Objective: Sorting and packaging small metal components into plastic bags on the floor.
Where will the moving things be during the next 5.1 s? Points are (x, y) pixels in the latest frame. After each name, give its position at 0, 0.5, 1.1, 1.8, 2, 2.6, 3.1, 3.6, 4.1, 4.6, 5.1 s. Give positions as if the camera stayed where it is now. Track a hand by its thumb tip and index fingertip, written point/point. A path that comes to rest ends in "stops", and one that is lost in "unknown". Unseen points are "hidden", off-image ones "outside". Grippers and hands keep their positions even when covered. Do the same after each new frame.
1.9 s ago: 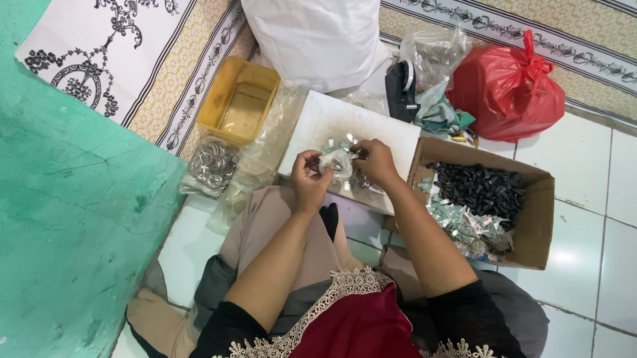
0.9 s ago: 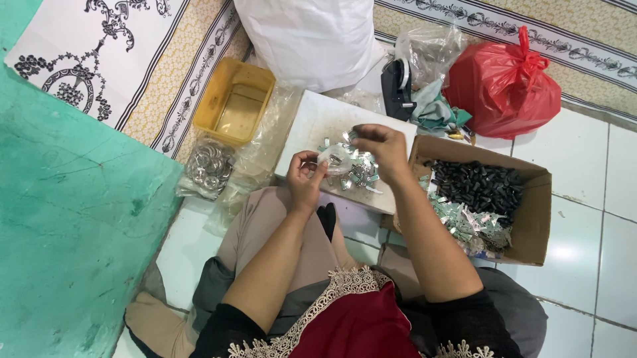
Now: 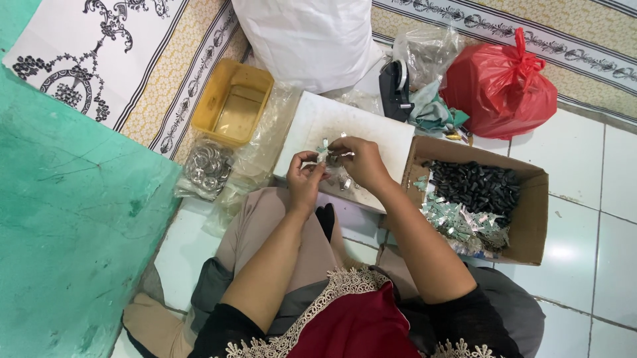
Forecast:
small clear plastic bag: (326, 164) (328, 163) (325, 168) (330, 168) (332, 168) (330, 163) (336, 164) (336, 162) (331, 168) (327, 176) (341, 175)
pinch of small metal clips: (331, 155) (345, 152) hidden hidden hidden hidden hidden hidden hidden hidden hidden
pinch of small metal clips: hidden hidden hidden hidden hidden hidden (364, 161) (349, 143) (337, 153) hidden hidden
left hand: (324, 162)/(316, 156) (322, 163)/(315, 156) (321, 166)/(324, 162) (320, 169)/(313, 162) (323, 170)/(317, 164) (321, 163)/(311, 154) (329, 166)/(316, 157) (329, 167)/(315, 159) (330, 173)/(320, 162) (317, 177)/(308, 172) (331, 175)/(323, 170)
right hand: (342, 161)/(331, 147) (338, 155)/(346, 139) (330, 165)/(336, 139) (355, 187)/(361, 160) (357, 181)/(358, 166) (354, 182)/(355, 165) (364, 173)/(361, 160) (348, 150)/(353, 138) (343, 164)/(334, 150) (348, 185)/(345, 161) (361, 170)/(357, 162)

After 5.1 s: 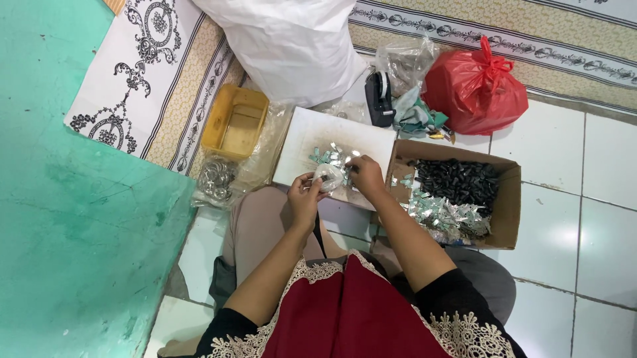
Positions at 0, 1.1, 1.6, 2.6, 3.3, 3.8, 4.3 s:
small clear plastic bag: (328, 179) (328, 176) (330, 178) (325, 177) (326, 176) (326, 169) (306, 169)
pinch of small metal clips: hidden hidden (353, 175) (332, 171) (328, 168) hidden hidden
left hand: (320, 180)/(314, 175) (320, 182)/(313, 176) (322, 183)/(314, 176) (321, 177)/(317, 173) (322, 176)/(317, 172) (323, 180)/(315, 170) (298, 174)/(292, 164)
right hand: (351, 172)/(347, 165) (356, 179)/(359, 165) (351, 182)/(352, 172) (330, 175)/(329, 167) (331, 170)/(326, 161) (332, 173)/(331, 157) (323, 157)/(312, 147)

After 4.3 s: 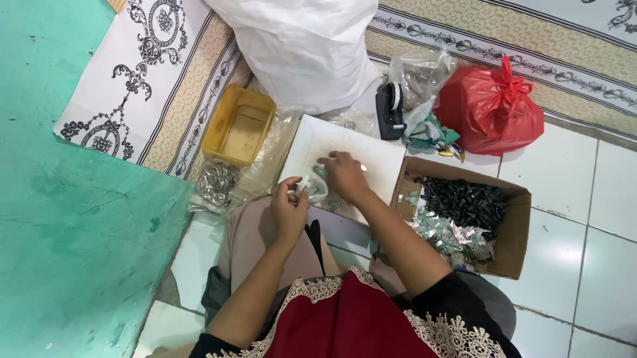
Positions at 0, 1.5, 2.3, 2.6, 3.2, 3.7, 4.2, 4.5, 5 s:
small clear plastic bag: (313, 187) (329, 188) (328, 189) (329, 186) (313, 187) (320, 186) (324, 185) (327, 185) (321, 183)
pinch of small metal clips: hidden (344, 163) (339, 179) (337, 181) hidden hidden hidden hidden hidden
left hand: (304, 192)/(298, 181) (323, 190)/(312, 182) (320, 193)/(312, 184) (329, 197)/(320, 186) (308, 188)/(298, 180) (315, 188)/(307, 177) (316, 188)/(307, 178) (316, 185)/(307, 176) (310, 186)/(301, 175)
right hand: (330, 173)/(319, 161) (342, 168)/(349, 159) (334, 184)/(339, 164) (332, 190)/(333, 175) (334, 176)/(329, 163) (339, 191)/(337, 190) (350, 178)/(349, 171) (343, 170)/(346, 158) (337, 180)/(334, 173)

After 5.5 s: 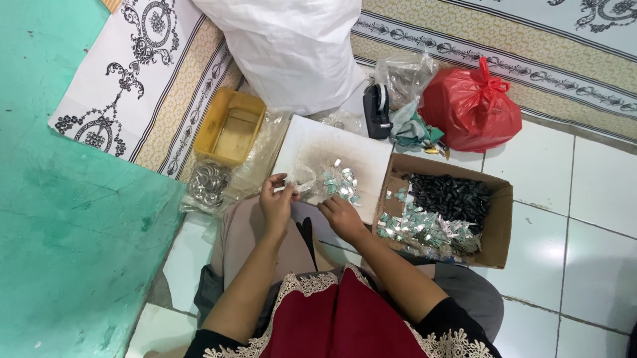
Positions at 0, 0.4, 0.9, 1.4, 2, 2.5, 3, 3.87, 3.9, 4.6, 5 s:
small clear plastic bag: (302, 181) (314, 180) (320, 184) (323, 186) (322, 186) (324, 186) (320, 188) (310, 188) stops
pinch of small metal clips: hidden hidden hidden hidden (344, 186) (345, 166) (321, 180) hidden hidden hidden hidden
left hand: (292, 184)/(284, 176) (306, 186)/(298, 174) (310, 191)/(303, 179) (312, 192)/(305, 182) (313, 194)/(306, 183) (313, 194)/(307, 183) (315, 193)/(309, 182) (301, 195)/(295, 184) (301, 195)/(295, 185) (304, 193)/(297, 183) (306, 190)/(299, 180)
right hand: (323, 207)/(319, 207) (327, 179)/(330, 174) (343, 206)/(355, 178) (339, 197)/(341, 177) (345, 192)/(346, 184) (350, 174)/(352, 165) (322, 189)/(320, 182) (329, 189)/(323, 185) (330, 189)/(325, 188) (332, 167)/(332, 156) (327, 171)/(327, 161)

